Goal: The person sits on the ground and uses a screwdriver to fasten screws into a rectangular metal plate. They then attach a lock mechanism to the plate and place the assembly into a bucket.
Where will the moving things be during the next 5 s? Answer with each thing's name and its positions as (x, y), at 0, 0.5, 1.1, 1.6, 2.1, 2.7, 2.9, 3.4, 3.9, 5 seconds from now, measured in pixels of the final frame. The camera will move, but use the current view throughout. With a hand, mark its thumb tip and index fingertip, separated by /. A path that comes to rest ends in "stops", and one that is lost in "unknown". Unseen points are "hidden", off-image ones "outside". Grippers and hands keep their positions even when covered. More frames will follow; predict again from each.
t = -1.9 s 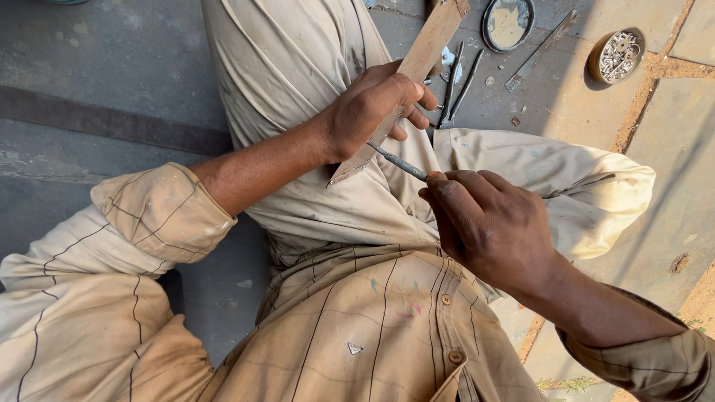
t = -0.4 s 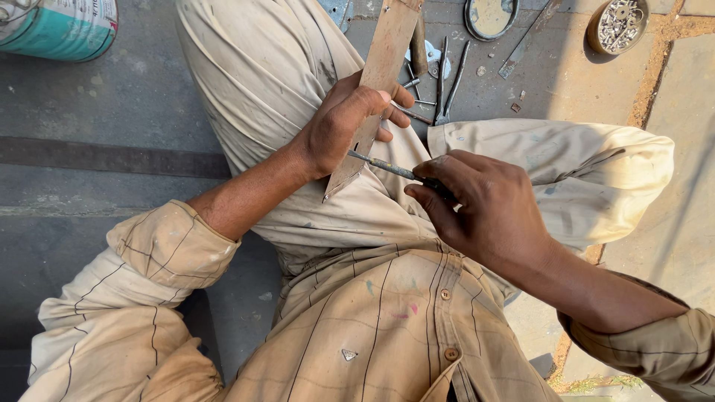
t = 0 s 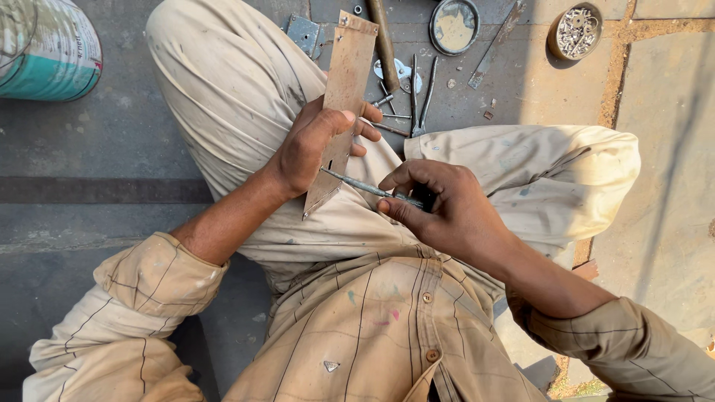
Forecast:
rusty rectangular metal plate: (342, 112) (331, 111) (365, 86) (382, 64) (382, 81) (389, 94) (387, 95) (376, 105) (366, 114) (365, 111)
screwdriver: (378, 192) (374, 179) (434, 180) stops
left hand: (344, 113)/(374, 108) (340, 109)/(379, 103) (383, 79)/(404, 77) (396, 49)/(413, 61) (396, 63)/(417, 48) (387, 81)/(426, 81) (384, 84)/(424, 84) (375, 90)/(414, 91) (364, 88)/(403, 94) (366, 90)/(399, 92)
right hand: (382, 205)/(387, 196) (411, 188)/(402, 179) (613, 15)/(618, 2) outside outside (418, 143)/(413, 137) (409, 144)/(408, 134) (407, 150)/(406, 138) (405, 153)/(406, 141) (394, 153)/(393, 140)

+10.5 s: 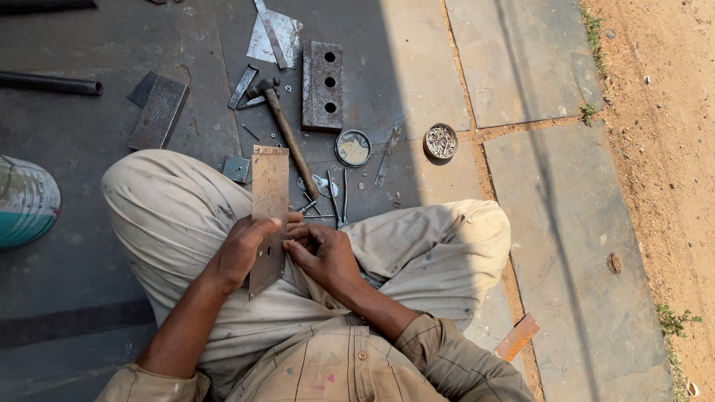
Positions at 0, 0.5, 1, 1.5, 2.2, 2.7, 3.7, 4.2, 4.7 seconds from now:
rusty rectangular metal plate: (268, 219) (272, 209) (274, 209) (271, 209) (190, 229) (186, 237) (227, 228) (225, 229) (220, 230)
screwdriver: hidden hidden hidden hidden (339, 268) (310, 269) (304, 254) (264, 257) (271, 251)
small silver screw: hidden (285, 243) (285, 244) (285, 244) (242, 252) (221, 269) (262, 257) stops
left hand: (272, 220)/(297, 220) (272, 216)/(297, 223) (274, 216)/(296, 222) (270, 218)/(296, 223) (194, 249)/(230, 211) (184, 259)/(226, 229) (224, 250)/(264, 224) (222, 256)/(260, 236) (228, 258)/(257, 227)
right hand: (287, 246)/(289, 240) (288, 247)/(287, 239) (283, 245)/(283, 239) (287, 249)/(286, 242) (351, 284)/(347, 269) (335, 281)/(325, 265) (300, 274)/(303, 260) (275, 268)/(269, 253) (273, 265)/(278, 258)

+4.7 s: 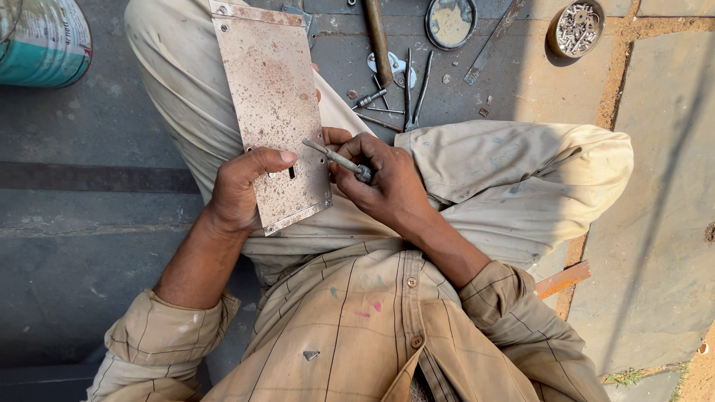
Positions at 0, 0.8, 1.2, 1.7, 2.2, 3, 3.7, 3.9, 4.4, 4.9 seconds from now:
screwdriver: (341, 160) (355, 136) (358, 126) (342, 139) (322, 146) (320, 149) (313, 145) (313, 142) (317, 140) (324, 152)
left hand: (284, 156)/(320, 117) (298, 155)/(332, 125) (300, 156)/(339, 118) (299, 150)/(333, 115) (290, 149)/(315, 103) (288, 146)/(322, 124) (288, 148)/(321, 121) (287, 149)/(320, 125) (290, 151)/(319, 119) (285, 150)/(325, 120)
right hand: (336, 171)/(342, 162) (334, 162)/(337, 157) (330, 154)/(332, 151) (323, 157)/(326, 146) (325, 161)/(321, 149) (318, 167)/(320, 152) (312, 159)/(321, 154) (309, 157)/(324, 157) (308, 158)/(320, 154) (315, 169)/(316, 159)

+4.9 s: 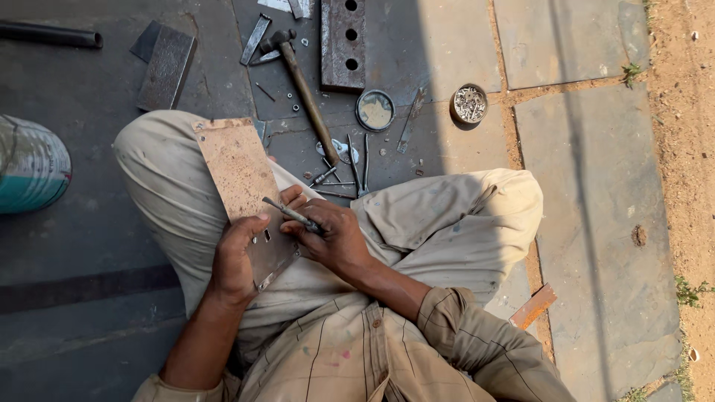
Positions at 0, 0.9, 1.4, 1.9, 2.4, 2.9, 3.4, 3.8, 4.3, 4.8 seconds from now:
rusty rectangular metal plate: (249, 200) (252, 190) (250, 190) (253, 193) (252, 199) (253, 200) (253, 195) (256, 191) (247, 192) (230, 184)
screwdriver: (295, 216) (299, 214) (290, 226) (291, 231) (292, 218) (294, 221) (297, 220) (309, 210) (346, 181) (384, 131)
left hand: (261, 218)/(293, 190) (263, 216)/(294, 191) (264, 214)/(292, 190) (264, 215)/(294, 189) (265, 213)/(293, 192) (263, 216)/(294, 192) (264, 218)/(293, 192) (268, 219)/(297, 192) (259, 220)/(281, 180) (247, 212)/(270, 159)
right hand: (289, 231)/(289, 222) (292, 227)/(294, 218) (292, 234)/(291, 216) (295, 236)/(289, 216) (288, 230)/(287, 214) (288, 230)/(288, 214) (290, 228)/(290, 217) (293, 229)/(293, 213) (327, 199)/(325, 193) (339, 242)/(329, 223)

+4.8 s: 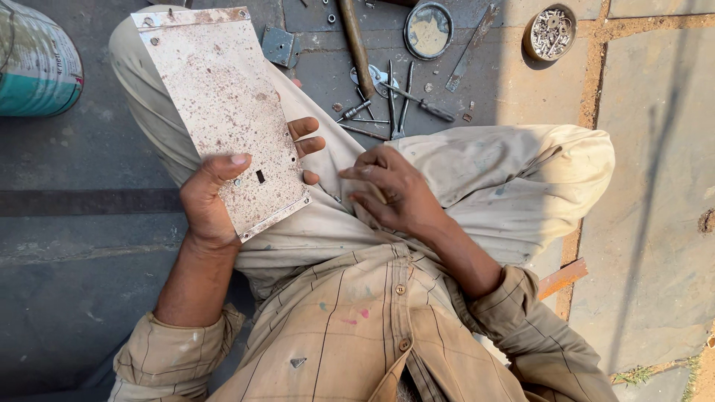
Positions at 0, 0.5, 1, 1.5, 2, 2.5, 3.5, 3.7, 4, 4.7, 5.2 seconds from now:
rusty rectangular metal plate: (228, 121) (259, 133) (283, 136) (269, 124) (253, 123) (247, 118) (255, 115) (246, 117) (248, 113) (258, 113) (261, 118)
thin metal pin tool: (370, 121) (370, 121) (370, 121) (402, 128) (326, 153) (303, 165) (331, 135) (390, 120) (371, 122) stops
left hand: (245, 161)/(282, 92) (261, 151)/(296, 79) (293, 158)/(306, 83) (277, 154)/(305, 92) (255, 151)/(302, 102) (254, 151)/(300, 111) (284, 165)/(286, 87) (271, 154)/(285, 84) (257, 147)/(290, 83) (264, 150)/(298, 94) (273, 157)/(302, 105)
right hand: (357, 196)/(348, 173) (377, 135)/(380, 131) (388, 124)/(386, 121) (410, 132)/(406, 125) (334, 155)/(333, 149) (321, 169)/(309, 159) (343, 136)/(337, 129) (397, 99)/(393, 88) (396, 113)/(387, 97) (327, 159)/(328, 149) (321, 164)/(319, 152)

